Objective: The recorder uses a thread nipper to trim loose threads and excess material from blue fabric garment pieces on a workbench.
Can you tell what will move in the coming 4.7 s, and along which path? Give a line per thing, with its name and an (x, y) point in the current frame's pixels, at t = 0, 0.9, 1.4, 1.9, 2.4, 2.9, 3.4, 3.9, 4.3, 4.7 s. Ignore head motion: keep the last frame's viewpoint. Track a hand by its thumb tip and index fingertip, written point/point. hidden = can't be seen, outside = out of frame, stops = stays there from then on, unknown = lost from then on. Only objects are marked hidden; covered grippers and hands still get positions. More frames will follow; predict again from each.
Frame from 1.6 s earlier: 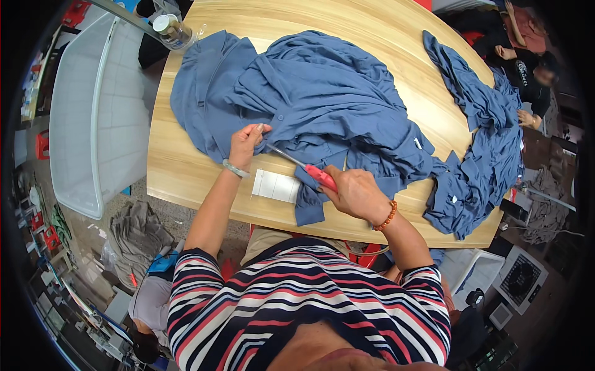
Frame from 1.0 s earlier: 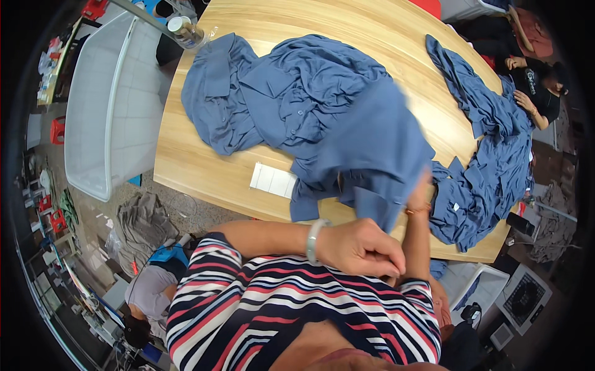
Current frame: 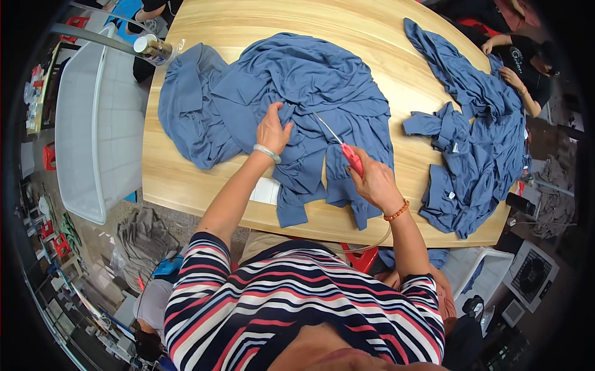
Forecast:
red-handled thread trimming tool: (349, 154) (341, 169) (338, 154) (338, 154) (315, 148) (390, 176) (439, 196) (367, 149) (431, 137) (384, 150)
blue collared shirt: (311, 104) (315, 103) (311, 100) (304, 100) (331, 105) (421, 162) (460, 182) stops
blue collared shirt: hidden hidden hidden hidden hidden (307, 115) (307, 115) (310, 110) (312, 128) (315, 116)
left hand: (289, 122)/(278, 104) (293, 133)/(288, 128) (292, 112)/(291, 116) (274, 102)/(275, 105) (264, 102)/(266, 103) (399, 260)/(401, 257) (299, 129)/(288, 107) (246, 114)/(240, 115) (222, 81)/(216, 74) (257, 105)/(243, 85)
right hand: (351, 169)/(352, 146) (346, 183)/(347, 168) (343, 168)/(347, 154) (340, 169)/(342, 152) (326, 167)/(334, 158) (420, 203)/(424, 195) (428, 200)/(430, 199) (363, 170)/(369, 146) (422, 150)/(426, 138) (376, 162)/(386, 145)

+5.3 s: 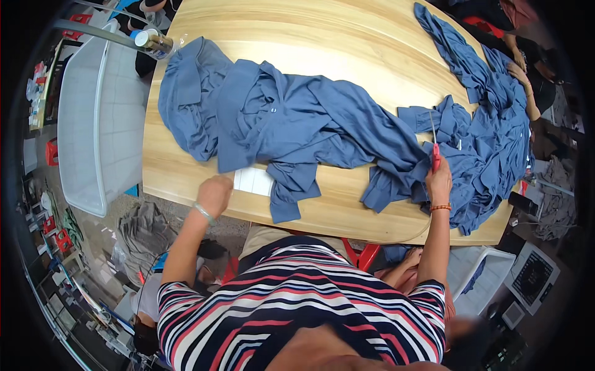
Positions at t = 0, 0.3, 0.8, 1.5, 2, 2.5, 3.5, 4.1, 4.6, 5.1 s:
red-handled thread trimming tool: (435, 154) (393, 148) (321, 167) (331, 159) (298, 142) (318, 179) (322, 150) (409, 144) (333, 167) (320, 163)
blue collared shirt: (311, 121) (306, 122) (315, 126) (314, 129) (314, 126) (323, 132) (456, 175) stops
blue collared shirt: (191, 100) (191, 100) (191, 100) (191, 100) (191, 100) (191, 100) (241, 117) (300, 127) (298, 118) (290, 116)
left hand: (231, 184)/(229, 180) (276, 118)/(269, 110) (279, 123)/(281, 125) (270, 110)/(268, 112) (261, 120)/(264, 119) (309, 126)/(306, 133) (236, 130)/(224, 121) (206, 115)/(215, 106) (276, 114)/(274, 108) (266, 113)/(274, 111)
right hand: (432, 166)/(435, 156) (390, 159)/(395, 145) (329, 181)/(333, 166) (332, 171)/(334, 155) (306, 155)/(312, 144) (330, 188)/(333, 178) (320, 165)/(325, 139) (410, 157)/(414, 142) (336, 179)/(339, 164) (325, 176)/(331, 165)

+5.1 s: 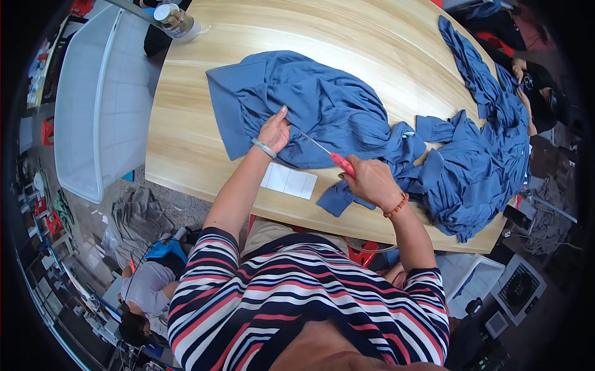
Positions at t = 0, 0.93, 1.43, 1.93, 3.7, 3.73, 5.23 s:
red-handled thread trimming tool: (340, 162) (323, 185) (335, 135) (304, 168) (442, 230) (442, 227) (399, 140)
blue collared shirt: (311, 111) (306, 120) (302, 114) (273, 117) (234, 139) stops
blue collared shirt: hidden hidden hidden hidden (443, 108) (437, 106) (386, 67)
left hand: (284, 105)/(292, 104) (278, 130)/(281, 131) (273, 138)/(270, 138) (221, 133)/(216, 131) (391, 94)/(409, 88) (383, 94)/(401, 88) (349, 64)/(351, 70)
right hand: (344, 176)/(351, 165) (329, 197)/(334, 189) (335, 150)/(340, 136) (310, 180)/(310, 163) (437, 231)/(444, 228) (437, 228)/(445, 224) (396, 151)/(401, 143)

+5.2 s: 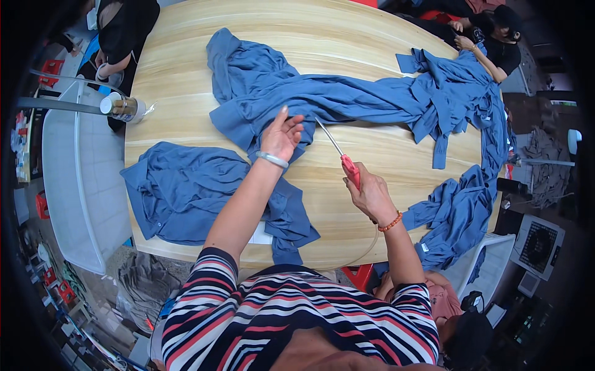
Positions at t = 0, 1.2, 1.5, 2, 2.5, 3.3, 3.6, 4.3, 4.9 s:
red-handled thread trimming tool: (349, 168) (337, 157) (326, 156) (346, 166) (344, 180) (341, 213) (386, 189) (356, 175) (306, 161)
blue collared shirt: (311, 102) (312, 104) (315, 96) (323, 114) (255, 212) stops
blue collared shirt: (246, 67) (246, 67) (246, 67) (246, 67) (246, 67) (246, 67) (287, 110) (302, 128) (305, 124)
left hand: (281, 106)/(286, 111) (267, 109)/(267, 116) (277, 116)/(278, 122) (316, 179)/(321, 171) (253, 295)/(245, 287) (273, 154)/(249, 125) (342, 187)/(344, 170) (250, 126)/(243, 123) (265, 133)/(263, 132)
right hand: (348, 180)/(352, 170) (337, 169)/(339, 156) (330, 169)/(336, 158) (344, 177)/(347, 167) (345, 215)/(339, 199) (341, 225)/(339, 202) (379, 199)/(383, 188) (354, 187)/(356, 165) (308, 174)/(317, 165)

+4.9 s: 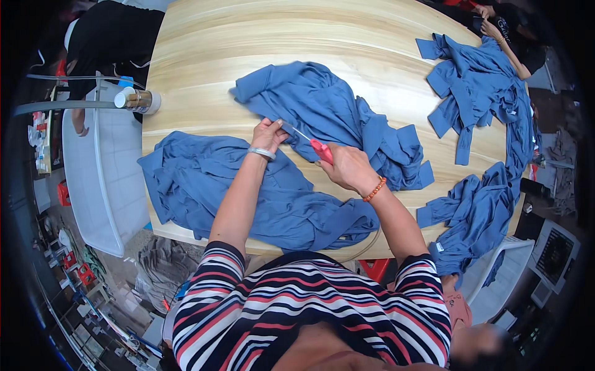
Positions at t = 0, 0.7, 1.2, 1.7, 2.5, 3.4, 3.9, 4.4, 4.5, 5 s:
red-handled thread trimming tool: (319, 149) (324, 150) (381, 137) (380, 137) (355, 187) (244, 250) (244, 243) (252, 239) stops
blue collared shirt: (321, 111) (327, 115) (343, 111) (340, 125) (327, 124) (301, 137) (300, 148) (285, 167) (285, 161) (288, 186)
left hand: (280, 120)/(278, 119) (279, 128)/(276, 126) (269, 116)/(273, 112) (247, 152)/(241, 149) (281, 141)/(285, 142) (261, 161)/(265, 163) (258, 169)/(262, 169) (276, 215)/(274, 213) (274, 217)/(273, 212) (263, 194)/(267, 187)
right hand: (320, 163)/(331, 153) (327, 167)/(331, 150) (373, 145)/(382, 130) (372, 146)/(380, 133) (356, 198)/(357, 178) (251, 252)/(248, 240) (244, 237)/(247, 232) (277, 174)/(285, 169) (274, 176)/(279, 173) (273, 199)/(270, 190)

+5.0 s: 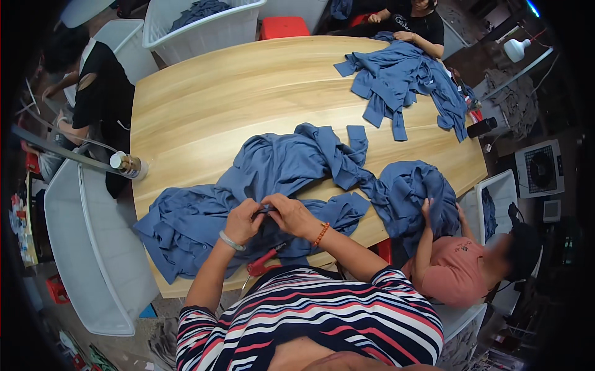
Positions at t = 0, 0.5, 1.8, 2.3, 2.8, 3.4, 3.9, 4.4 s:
blue collared shirt: (284, 167) (285, 184) (307, 179) (296, 187) (283, 178) (282, 181) (285, 178) (290, 178)
left hand: (261, 215)/(262, 207) (251, 229)/(253, 223) (243, 218)/(244, 211) (246, 224)/(249, 218) (275, 216)/(266, 201) (278, 214)/(277, 209) (276, 211)/(276, 207) (270, 207)/(270, 203)
right hand: (271, 213)/(266, 204) (264, 232)/(261, 227) (256, 220)/(253, 208) (260, 225)/(261, 220) (270, 195)/(272, 194) (278, 186)/(282, 186) (280, 195)/(281, 193) (281, 199)/(279, 197)

